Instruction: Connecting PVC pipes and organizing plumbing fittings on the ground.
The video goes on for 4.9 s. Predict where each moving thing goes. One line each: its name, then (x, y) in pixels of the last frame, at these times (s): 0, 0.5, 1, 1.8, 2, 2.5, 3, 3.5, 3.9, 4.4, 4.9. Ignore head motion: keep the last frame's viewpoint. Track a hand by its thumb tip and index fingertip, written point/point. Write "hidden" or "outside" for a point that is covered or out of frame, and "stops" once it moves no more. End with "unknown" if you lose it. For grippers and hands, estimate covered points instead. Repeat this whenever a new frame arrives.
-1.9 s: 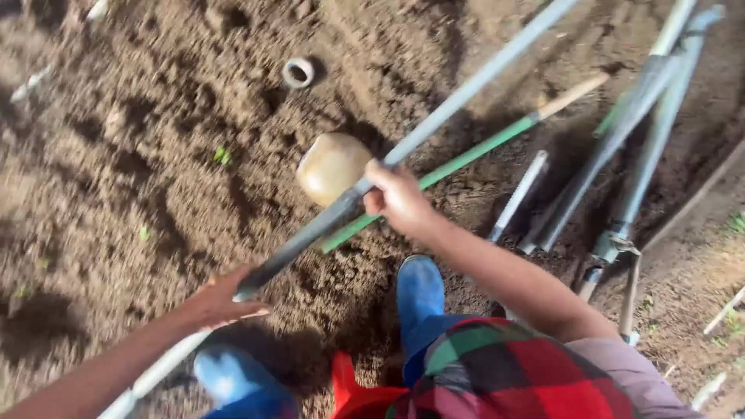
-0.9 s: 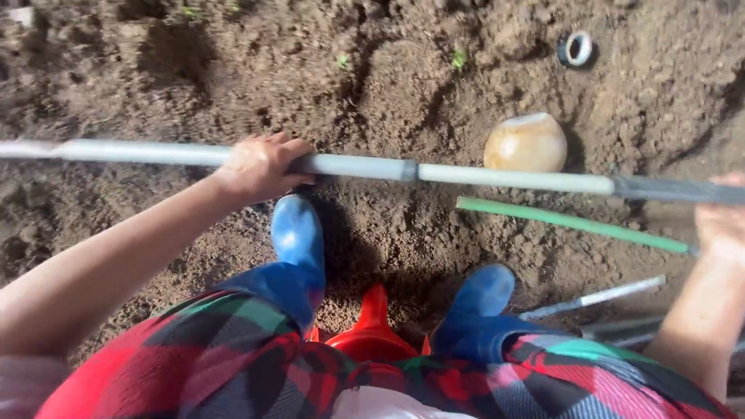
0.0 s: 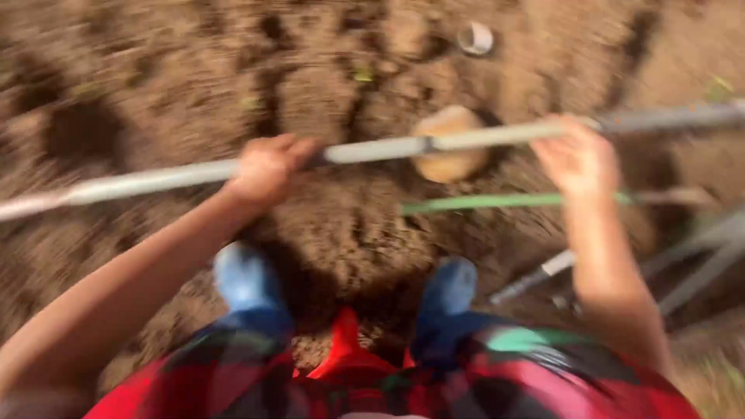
long grey jointed PVC pipe: (436, 143) (436, 152) (451, 159) stops
black rubber strip: hidden hidden hidden hidden hidden hidden outside (485, 263) (471, 248) (499, 271) (470, 262)
left hand: (309, 179)/(317, 146) (329, 182)/(341, 144) (372, 198)/(382, 130) (400, 266)/(384, 215) (428, 271)/(423, 225) (501, 314)/(486, 256) (620, 343)/(611, 290) (463, 190)/(460, 175) (467, 181)/(412, 111) (497, 259)/(491, 255) (460, 258)/(452, 243)
right hand: (543, 106)/(535, 108) (561, 183)/(558, 186) (565, 306)/(563, 303) (532, 364)/(529, 364) (591, 362)/(586, 368) (622, 347)/(621, 349) outside (528, 311)/(526, 284) (486, 297)/(478, 286) (504, 291)/(522, 256) (496, 270)/(493, 258)

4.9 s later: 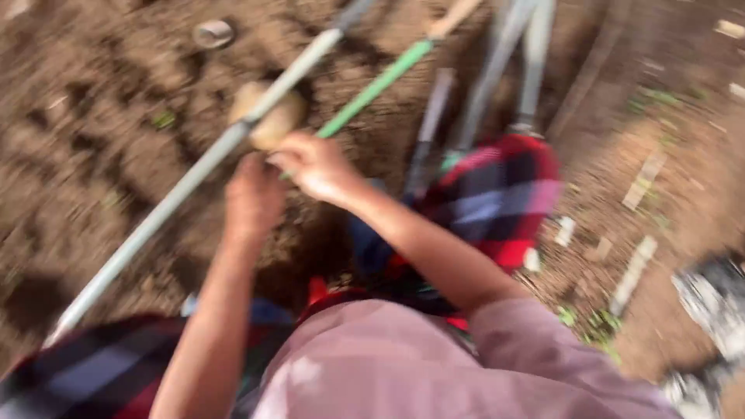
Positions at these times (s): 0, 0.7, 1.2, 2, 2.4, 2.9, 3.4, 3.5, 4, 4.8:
long grey jointed PVC pipe: (254, 116) (251, 119) (245, 156) (232, 175) (244, 153) (275, 169) (265, 181) (265, 185) (260, 178) (269, 188)
black rubber strip: (272, 165) (253, 183) (269, 188) (234, 182) (246, 175) (233, 152) (230, 144) (230, 152) (239, 168) (256, 185)
left hand: (272, 168)/(269, 164) (251, 180)/(260, 177) (245, 157)/(256, 160) (236, 174)/(244, 171) (261, 184)/(274, 184) (206, 134)/(225, 134) (202, 121)/(215, 123) (197, 122)/(208, 121) (278, 196)/(271, 185) (275, 177)/(245, 161)
right hand: (272, 155)/(271, 150) (275, 112)/(250, 99) (259, 145)/(230, 131) (234, 180)/(206, 176) (252, 152)/(228, 148) (281, 167)/(265, 166) (253, 181)/(245, 174) (255, 186)/(245, 179) (250, 170)/(248, 165) (255, 185)/(251, 182)

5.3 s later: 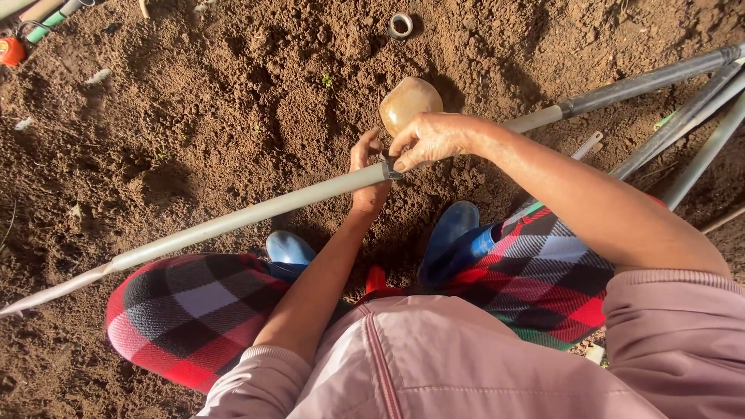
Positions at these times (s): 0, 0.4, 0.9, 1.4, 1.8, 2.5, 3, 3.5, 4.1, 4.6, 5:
long grey jointed PVC pipe: (398, 168) (399, 167) (402, 171) (405, 167) (407, 166) (403, 165) (399, 147) (407, 144) (404, 161) (403, 167) (417, 156)
black rubber strip: (388, 164) (391, 164) (394, 169) (398, 168) (399, 169) (395, 170) (392, 156) (403, 159) (400, 147) (394, 131) (400, 132)
left hand: (402, 158)/(377, 132) (385, 173)/(380, 145) (380, 171)/(380, 148) (406, 172)/(394, 155) (406, 169)/(385, 165) (395, 170)/(398, 174) (409, 171)/(414, 181) (413, 148)/(415, 167) (396, 124)/(401, 136) (401, 128)/(378, 107) (413, 195)/(402, 193)
right hand: (394, 169)/(392, 159) (399, 171)/(397, 160) (403, 172)/(398, 163) (406, 168)/(400, 161) (408, 166)/(401, 161) (410, 179)/(398, 163) (405, 166)/(390, 145) (412, 154)/(394, 149) (423, 155)/(408, 159) (407, 151)/(401, 156) (411, 144)/(414, 154)

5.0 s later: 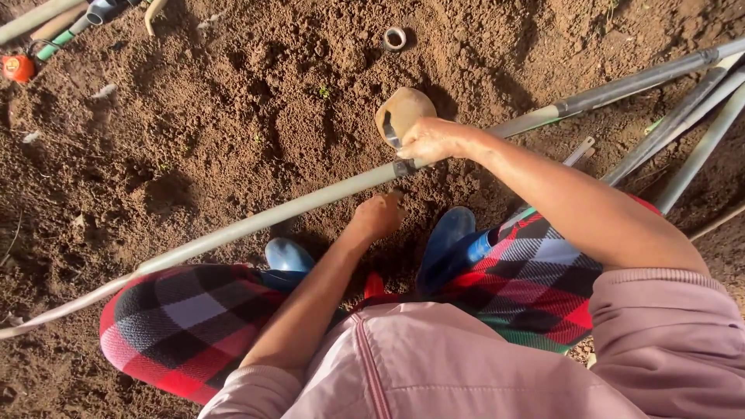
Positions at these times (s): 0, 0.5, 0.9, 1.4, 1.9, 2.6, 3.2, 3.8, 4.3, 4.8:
long grey jointed PVC pipe: (411, 165) (412, 175) (412, 179) (407, 164) (409, 171) (406, 159) (401, 159) (400, 172) (406, 178) (411, 184)
black rubber strip: (395, 143) (398, 165) (399, 174) (395, 166) (398, 172) (396, 168) (393, 161) (397, 167) (395, 165) (397, 179)
left hand: (408, 203)/(398, 202) (405, 163)/(390, 141) (400, 163)/(400, 163) (394, 179)/(395, 182) (401, 169)/(393, 155) (400, 188)/(405, 193) (398, 168)/(404, 179) (397, 147)/(398, 161) (418, 192)/(412, 206) (402, 173)/(391, 156)
right hand: (405, 154)/(408, 164) (403, 159)/(406, 169) (400, 167)/(413, 175) (416, 178)/(409, 163) (417, 182)/(410, 172) (414, 176)/(407, 159) (405, 173)/(399, 162) (390, 159)/(386, 154) (402, 167)/(402, 177) (400, 172)/(407, 182)

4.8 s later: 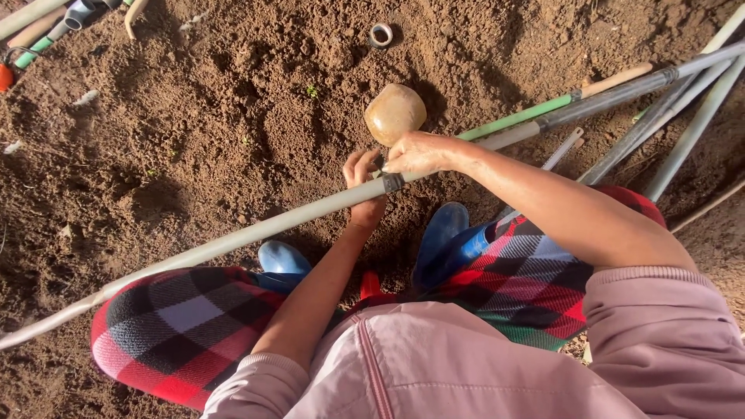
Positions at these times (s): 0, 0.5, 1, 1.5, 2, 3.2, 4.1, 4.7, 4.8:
long grey jointed PVC pipe: (400, 179) (392, 173) (386, 159) (384, 154) (377, 151) (372, 159) (375, 150) stops
black rubber strip: (387, 175) (381, 174) (378, 164) (376, 159) (369, 156) (365, 161) (364, 149) (365, 158) (369, 155)
left hand: (391, 168)/(380, 152) (383, 165)/(384, 165) (390, 172)/(394, 179) (383, 165)/(388, 172) (377, 159)/(386, 161) (373, 156)/(369, 160) (354, 140)/(369, 146) (356, 143)/(375, 147) (357, 143)/(375, 148)
right hand: (389, 167)/(397, 177) (406, 188)/(397, 171) (395, 169)/(394, 163) (399, 161)/(384, 147) (377, 149)/(381, 156) (385, 162)/(382, 169) (379, 149)/(381, 141) (357, 163)/(373, 152) (361, 159)/(374, 149)

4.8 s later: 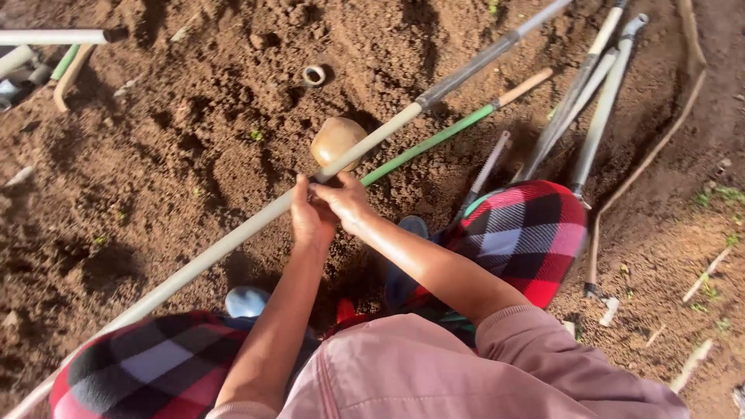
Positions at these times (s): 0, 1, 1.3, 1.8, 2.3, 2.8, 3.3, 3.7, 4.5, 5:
long grey jointed PVC pipe: (321, 177) (328, 173) (333, 167) (321, 166) (322, 165) (317, 173) (316, 173) (309, 170) (317, 174) (324, 174)
black rubber strip: (314, 184) (309, 185) (308, 179) (303, 177) (304, 178) (300, 186) (299, 186) (293, 185) (298, 188) (307, 188)
grey pipe with valve and tan hose: (577, 192) (577, 192) (577, 192) (577, 192) (561, 200) (564, 203) (562, 202) (558, 202) (567, 199) (573, 201)
left hand: (300, 175)/(320, 177) (333, 191)/(317, 174) (320, 179)/(317, 171) (313, 182)/(309, 168) (313, 184)/(307, 166) (311, 191)/(302, 173) (310, 192)/(300, 174) (303, 189)/(294, 173) (308, 196)/(301, 177) (317, 194)/(309, 178)
right hand: (307, 189)/(319, 178) (317, 181)/(327, 169) (326, 176)/(337, 164) (619, 239)/(617, 244) (523, 319)/(529, 324) (522, 324)/(529, 320) (531, 313)/(531, 316) (563, 326)/(582, 331) (557, 201)/(591, 208) (551, 223)/(553, 223)

